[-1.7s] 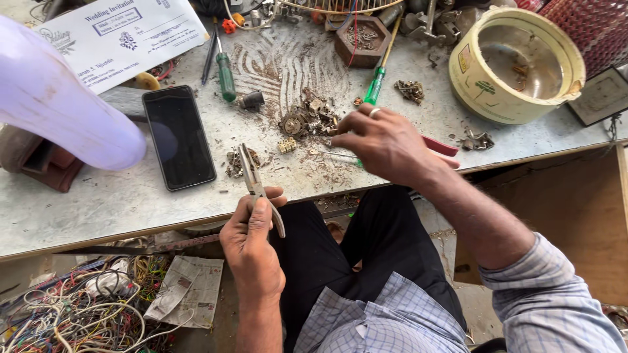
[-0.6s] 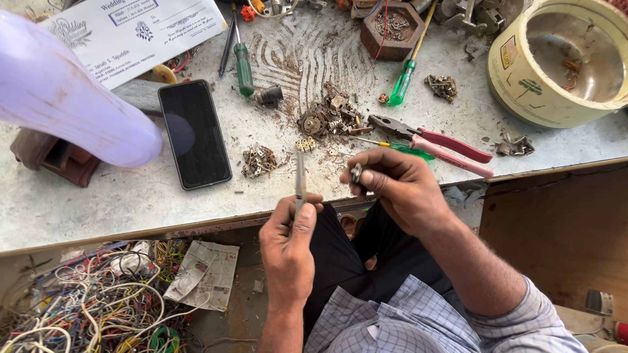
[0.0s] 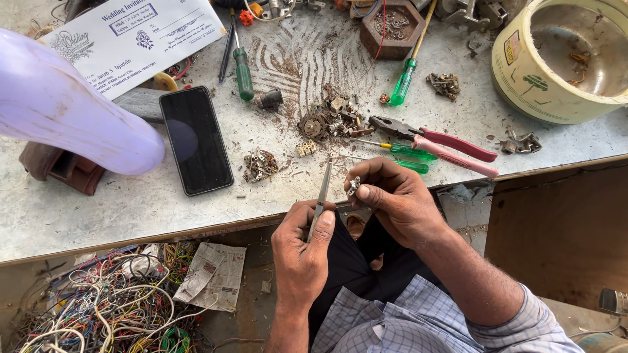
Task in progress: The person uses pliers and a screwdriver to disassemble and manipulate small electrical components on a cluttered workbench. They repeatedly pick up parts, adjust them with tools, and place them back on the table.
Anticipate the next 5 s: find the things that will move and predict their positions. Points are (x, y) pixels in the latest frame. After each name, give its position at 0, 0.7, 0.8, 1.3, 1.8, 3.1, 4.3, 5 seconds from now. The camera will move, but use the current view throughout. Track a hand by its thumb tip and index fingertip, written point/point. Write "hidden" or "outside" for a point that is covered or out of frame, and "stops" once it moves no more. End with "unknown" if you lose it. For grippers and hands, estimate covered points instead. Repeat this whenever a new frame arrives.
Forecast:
grey metal long-nose pliers: (322, 199) (324, 203) (324, 204) (341, 208) (342, 203) (332, 211) (316, 205) (313, 204)
red and pink handled combination pliers: (430, 141) (430, 141) (430, 141) (430, 141) (430, 141) (430, 141) (430, 141) (490, 152)
small metal electrical component: (353, 185) (354, 185) (357, 183) (361, 178) (352, 189) (341, 198) (321, 189) (319, 192)
left hand: (329, 212)/(331, 223) (331, 216)/(332, 233) (331, 217)/(331, 234) (346, 222)/(344, 238) (350, 220)/(361, 223) (366, 234)/(361, 222) (355, 223)/(337, 232) (346, 219)/(326, 227)
right hand: (364, 189)/(356, 176) (366, 189)/(360, 181) (367, 189)/(362, 179) (364, 188)/(369, 181) (352, 198)/(359, 191) (345, 205)/(350, 199) (421, 156)/(434, 124) (460, 188)/(467, 147)

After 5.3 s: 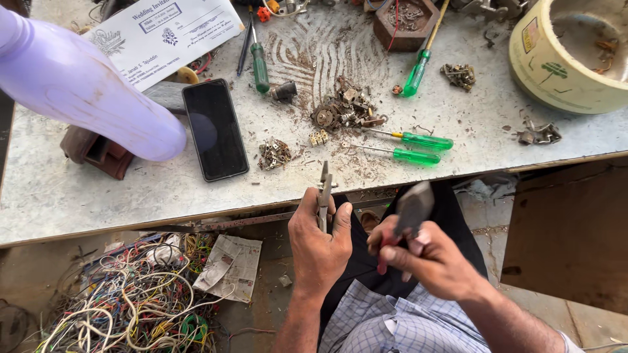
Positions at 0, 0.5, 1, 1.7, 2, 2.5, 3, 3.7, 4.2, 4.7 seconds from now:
grey metal long-nose pliers: (324, 195) (324, 204) (318, 204) (316, 206) (314, 201) (325, 200) (392, 230) (353, 206) (347, 207) (343, 208)
red and pink handled combination pliers: (404, 230) (372, 237) (367, 235) (369, 238) (360, 230) (364, 215) (474, 198) (418, 212) (403, 226) (397, 232)
small metal electrical component: (328, 184) (334, 195) (330, 196) (328, 196) (320, 190) (325, 188) (402, 214) (353, 193) stops
left hand: (348, 203)/(330, 215) (330, 204)/(323, 209) (322, 204)/(318, 208) (320, 202)/(316, 209) (322, 200)/(316, 210) (350, 210)/(344, 214) (402, 268)/(397, 272) (385, 222)/(361, 234) (366, 207)/(358, 216) (353, 205)/(346, 215)
right hand: (386, 252)/(381, 246) (369, 261)/(355, 255) (368, 262)/(362, 262) (367, 273)/(362, 264) (355, 263)/(355, 258) (367, 231)/(365, 210) (494, 158)/(499, 148) (422, 229)/(414, 221) (400, 252)/(387, 249) (393, 257)/(384, 253)

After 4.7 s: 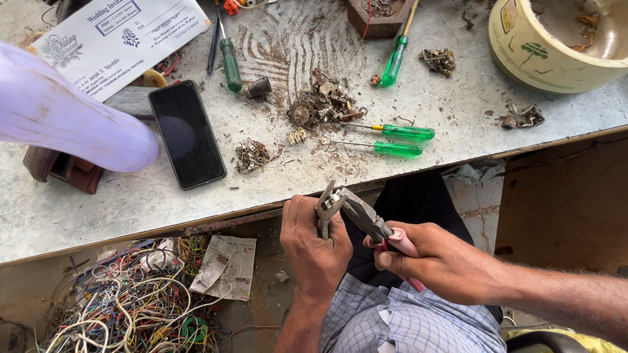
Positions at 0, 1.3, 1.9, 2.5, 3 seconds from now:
grey metal long-nose pliers: (324, 210) (346, 207) (340, 204) (340, 205) (345, 207)
red and pink handled combination pliers: (381, 231) (418, 175) (403, 202) (412, 205) (419, 202)
small metal electrical component: (333, 198) (347, 193) (339, 190) (347, 193) (351, 196)
left hand: (335, 206)/(327, 217) (385, 231)/(363, 241) (367, 214)/(350, 231) (355, 212)/(346, 225) (356, 213)/(346, 228)
right hand: (378, 258)/(370, 253) (415, 160)/(439, 138) (412, 212)/(400, 182) (418, 222)/(410, 213) (424, 218)/(431, 210)

